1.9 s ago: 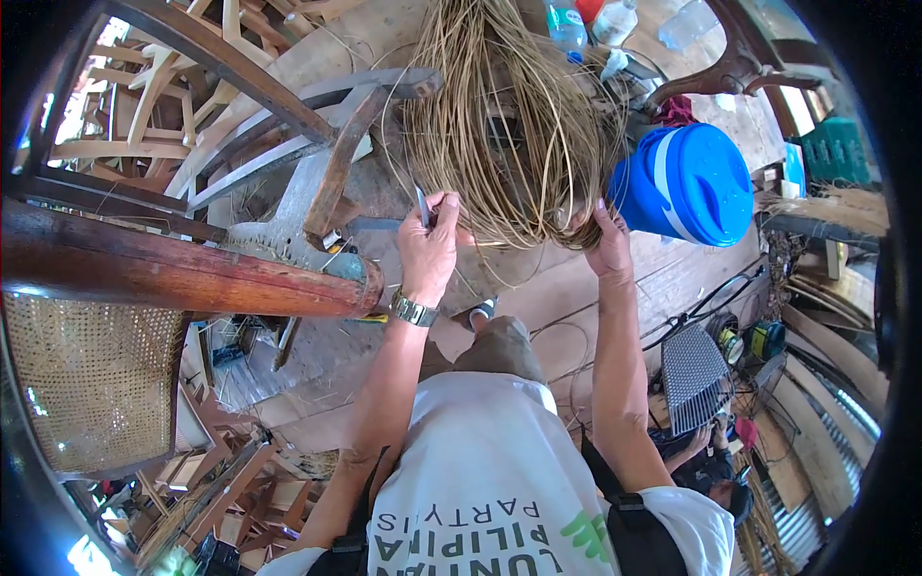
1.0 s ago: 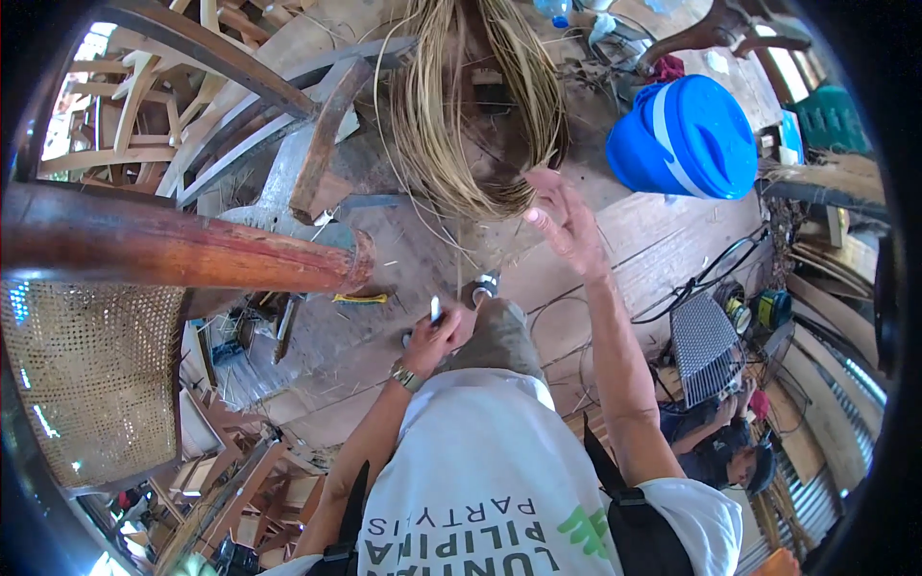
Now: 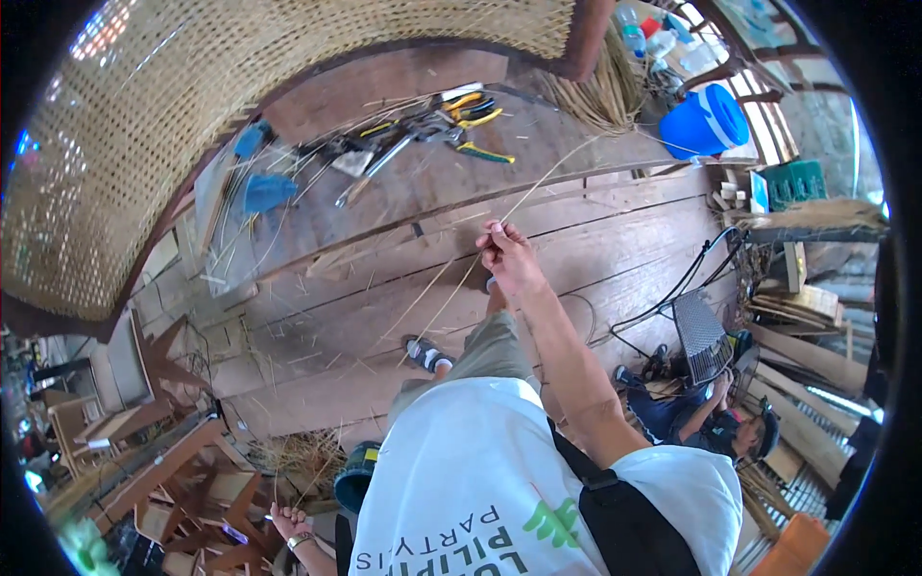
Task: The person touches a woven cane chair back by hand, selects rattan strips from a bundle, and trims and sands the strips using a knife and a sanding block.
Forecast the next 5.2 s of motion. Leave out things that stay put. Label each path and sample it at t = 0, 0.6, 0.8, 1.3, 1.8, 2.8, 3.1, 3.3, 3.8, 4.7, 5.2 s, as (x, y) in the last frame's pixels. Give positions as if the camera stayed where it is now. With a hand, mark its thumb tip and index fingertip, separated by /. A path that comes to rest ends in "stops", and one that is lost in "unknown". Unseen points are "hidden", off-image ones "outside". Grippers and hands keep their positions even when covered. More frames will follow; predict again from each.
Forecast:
small metal knife: (271, 517) (279, 440) (286, 403) (320, 281) (375, 247) (332, 374) (305, 352) (305, 360) (293, 310) (264, 555) (222, 402)
thin rattan strip: (483, 248) (452, 255) (361, 263) (338, 268) (334, 171) (279, 234) (262, 242) (255, 264) (305, 279) (264, 510) (249, 484)
blue sanding pad: (268, 193) (268, 193) (268, 193) (268, 193) (268, 193) (268, 193) (231, 153) (221, 161) (372, 257) (381, 52) (354, 338)
left hand: (244, 492)/(255, 505) (280, 521)/(295, 522) (314, 420)/(308, 418) (317, 294)/(321, 296) (366, 251)/(379, 254) (327, 379)/(335, 380) (308, 361)/(316, 363) (308, 367)/(315, 367) (296, 323)/(301, 322) (266, 558)/(271, 557) (223, 408)/(228, 404)
right hand: (472, 228)/(462, 229) (436, 233)/(433, 237) (354, 299)/(353, 304) (331, 293)/(332, 301) (321, 213)/(324, 220) (272, 180)/(255, 177) (225, 182)/(207, 160) (212, 207)/(200, 188) (319, 269)/(294, 283) (275, 131)/(294, 107) (303, 424)/(289, 416)

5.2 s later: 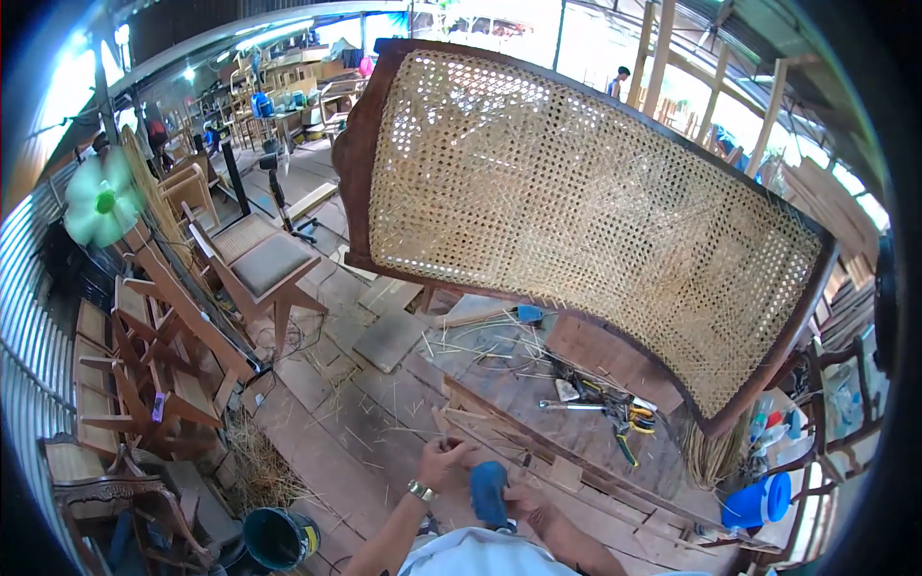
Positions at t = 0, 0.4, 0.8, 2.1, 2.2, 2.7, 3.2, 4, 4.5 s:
small metal knife: (441, 442) (443, 463) hidden hidden hidden (462, 490) (453, 476) (440, 455) (440, 493)
thin rattan strip: (375, 487) (392, 470) hidden hidden (557, 439) (530, 487) (438, 429) (474, 474) (483, 457)
blue sanding pad: (488, 491) (486, 462) (628, 428) (509, 473) (506, 467) (615, 468) (529, 491) (507, 463) (508, 432)
left hand: (440, 445)/(440, 446) (435, 463)/(440, 458) (270, 482)/(271, 480) (426, 458)/(415, 435) (467, 468)/(462, 454) (464, 490)/(460, 501) (426, 446)/(424, 443) (437, 455)/(438, 457) (441, 490)/(439, 492)
right hand: (476, 496)/(450, 487) (460, 464)/(455, 452) (582, 432)/(583, 426) (485, 460)/(485, 459) (487, 454)/(486, 454) (593, 467)/(593, 473) (513, 483)/(524, 469) (496, 461)/(479, 442) (489, 419)/(485, 420)

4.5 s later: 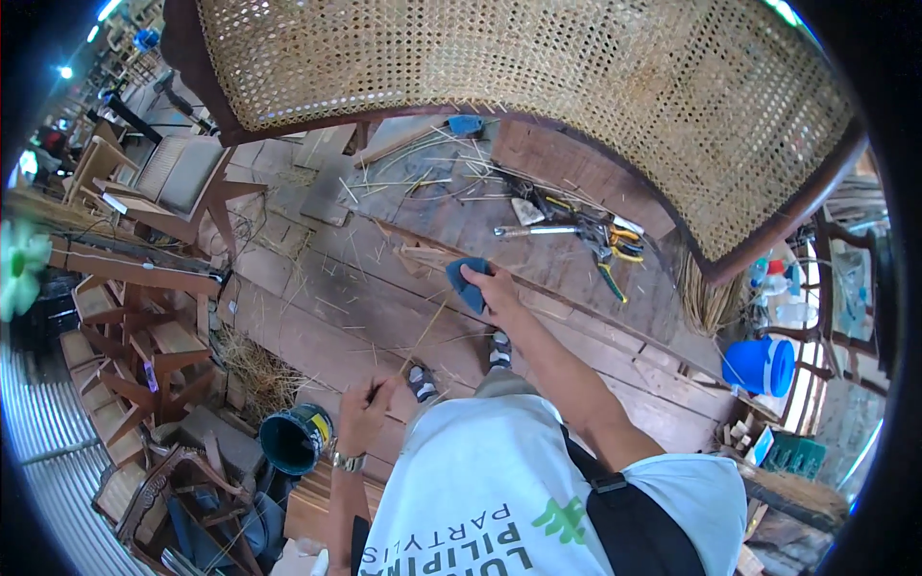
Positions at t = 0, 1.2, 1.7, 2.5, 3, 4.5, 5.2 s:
small metal knife: (370, 392) (403, 337) (413, 393) (451, 354) hidden (299, 315) (364, 270)
thin rattan strip: (428, 328) (462, 300) (396, 367) (511, 359) (489, 396) hidden (420, 205)
blue sanding pad: (468, 282) (459, 342) (422, 354) (536, 348) (623, 380) (470, 210) (488, 198)
left hand: (369, 390)/(370, 390) (402, 318)/(411, 318) (401, 352)/(394, 359) (449, 359)/(450, 360) (293, 371)/(297, 370) (285, 314)/(291, 312) (364, 270)/(365, 274)
right hand: (435, 271)/(433, 270) (465, 345)/(431, 308) (409, 347)/(404, 336) (540, 344)/(527, 340) (621, 369)/(607, 366) (437, 191)/(450, 184) (386, 231)/(380, 238)

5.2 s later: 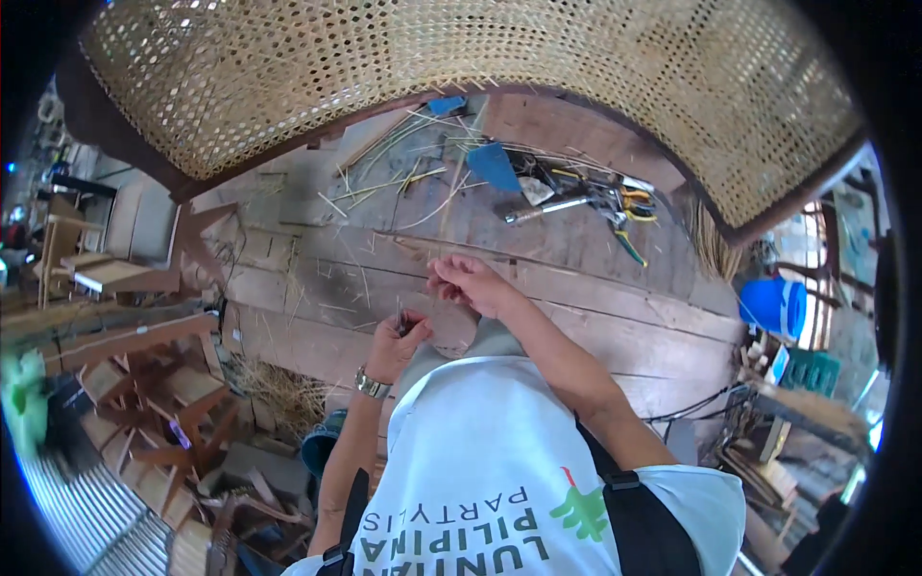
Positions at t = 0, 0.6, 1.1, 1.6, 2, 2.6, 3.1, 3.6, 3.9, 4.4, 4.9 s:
small metal knife: (401, 323) (358, 367) (344, 377) (338, 376) (424, 326) (455, 293) (458, 293) (454, 264) (464, 260) (473, 263) (472, 230)
thin rattan strip: (444, 230) (434, 330) (479, 334) (493, 312) (448, 291) (483, 269) (480, 260) (469, 225) (477, 226) (489, 231) hidden
black spokeshave: (524, 163) (524, 163) (524, 163) (524, 163) (524, 163) (524, 163) (524, 163) (524, 163) (524, 163) (538, 176) (497, 226)
left hand: (402, 324)/(402, 326) (353, 378)/(353, 377) (332, 381)/(328, 389) (328, 381)/(324, 393) (419, 313)/(420, 326) (453, 285)/(453, 300) (454, 282)/(457, 298) (441, 251)/(447, 261) (453, 249)/(458, 259) (462, 255)/(468, 266) (464, 209)/(469, 221)
right hand: (412, 269)/(404, 275) (452, 289)/(458, 290) (594, 268)/(594, 275) (626, 210)/(632, 210) (645, 227)/(652, 223) (643, 199)/(645, 192) (506, 145)/(506, 123) (559, 160)/(567, 146) (580, 152)/(583, 141) (559, 172)/(549, 156) (539, 262)/(530, 245)

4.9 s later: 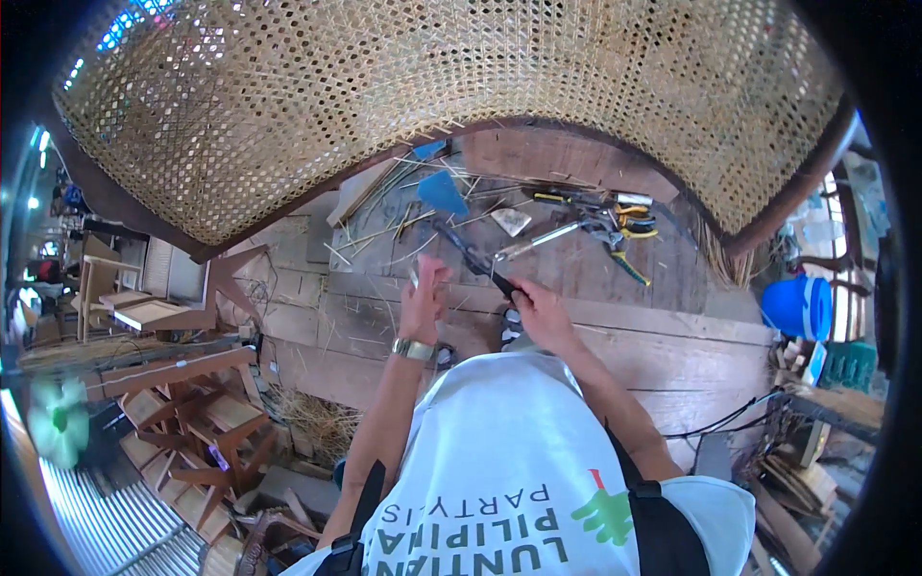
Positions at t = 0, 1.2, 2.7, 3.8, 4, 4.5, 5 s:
small metal knife: (415, 279) (418, 327) hidden hidden hidden (549, 217) (580, 333)
black spokeshave: (475, 262) (455, 341) (620, 380) (598, 426) (595, 421) (609, 400) (597, 385)
left hand: (401, 263)/(416, 270) (409, 328)/(409, 347) (577, 207)/(573, 199) (567, 235)/(565, 227) (560, 233)/(558, 224) (552, 209)/(546, 202) (579, 329)/(581, 323)
right hand: (491, 302)/(483, 285) (458, 360)/(462, 355) (625, 353)/(625, 357) (635, 424)/(628, 429) (633, 420)/(627, 424) (647, 398)/(641, 405) (617, 397)/(617, 397)

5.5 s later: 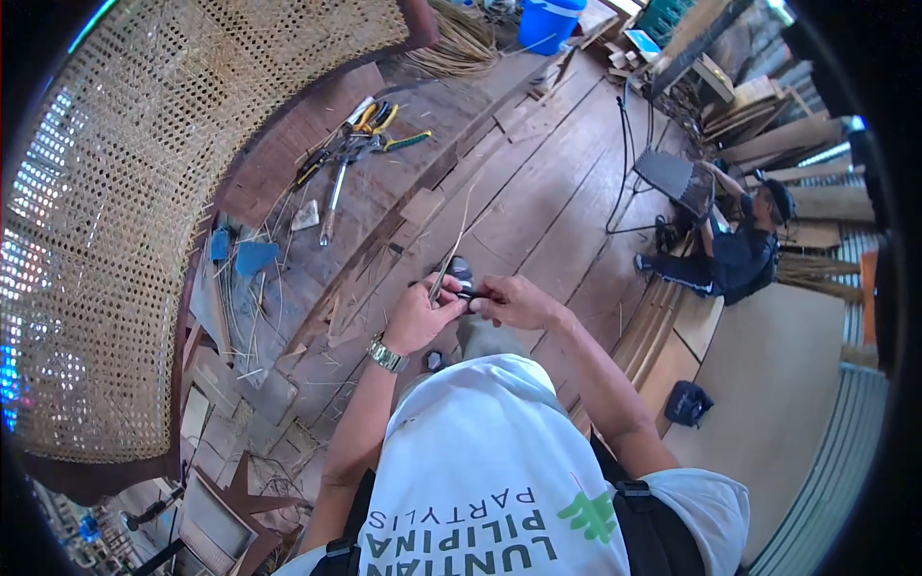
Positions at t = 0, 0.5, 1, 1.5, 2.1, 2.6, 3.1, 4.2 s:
small metal knife: (436, 285) (501, 340) (508, 278) (481, 303) (413, 355) (472, 301) (566, 267) (546, 304)
thin rattan strip: (462, 230) (521, 312) (536, 254) (529, 276) (456, 315) (501, 257) (582, 257) (571, 281)
black spokeshave: (467, 292) (513, 350) (588, 259) (570, 209) (619, 185) (567, 301) (572, 306) (550, 291)
left hand: (438, 306)/(430, 293) (500, 361)/(487, 349) (509, 288)/(506, 302) (484, 317)/(484, 324) (413, 372)/(416, 378) (474, 295)/(473, 297) (560, 285)/(551, 286) (544, 309)/(534, 325)
right hand: (450, 305)/(457, 309) (496, 363)/(498, 361) (577, 268)/(574, 274) (561, 214)/(559, 224) (587, 217)/(588, 220) (555, 303)/(557, 304) (557, 304)/(555, 309) (541, 292)/(540, 303)

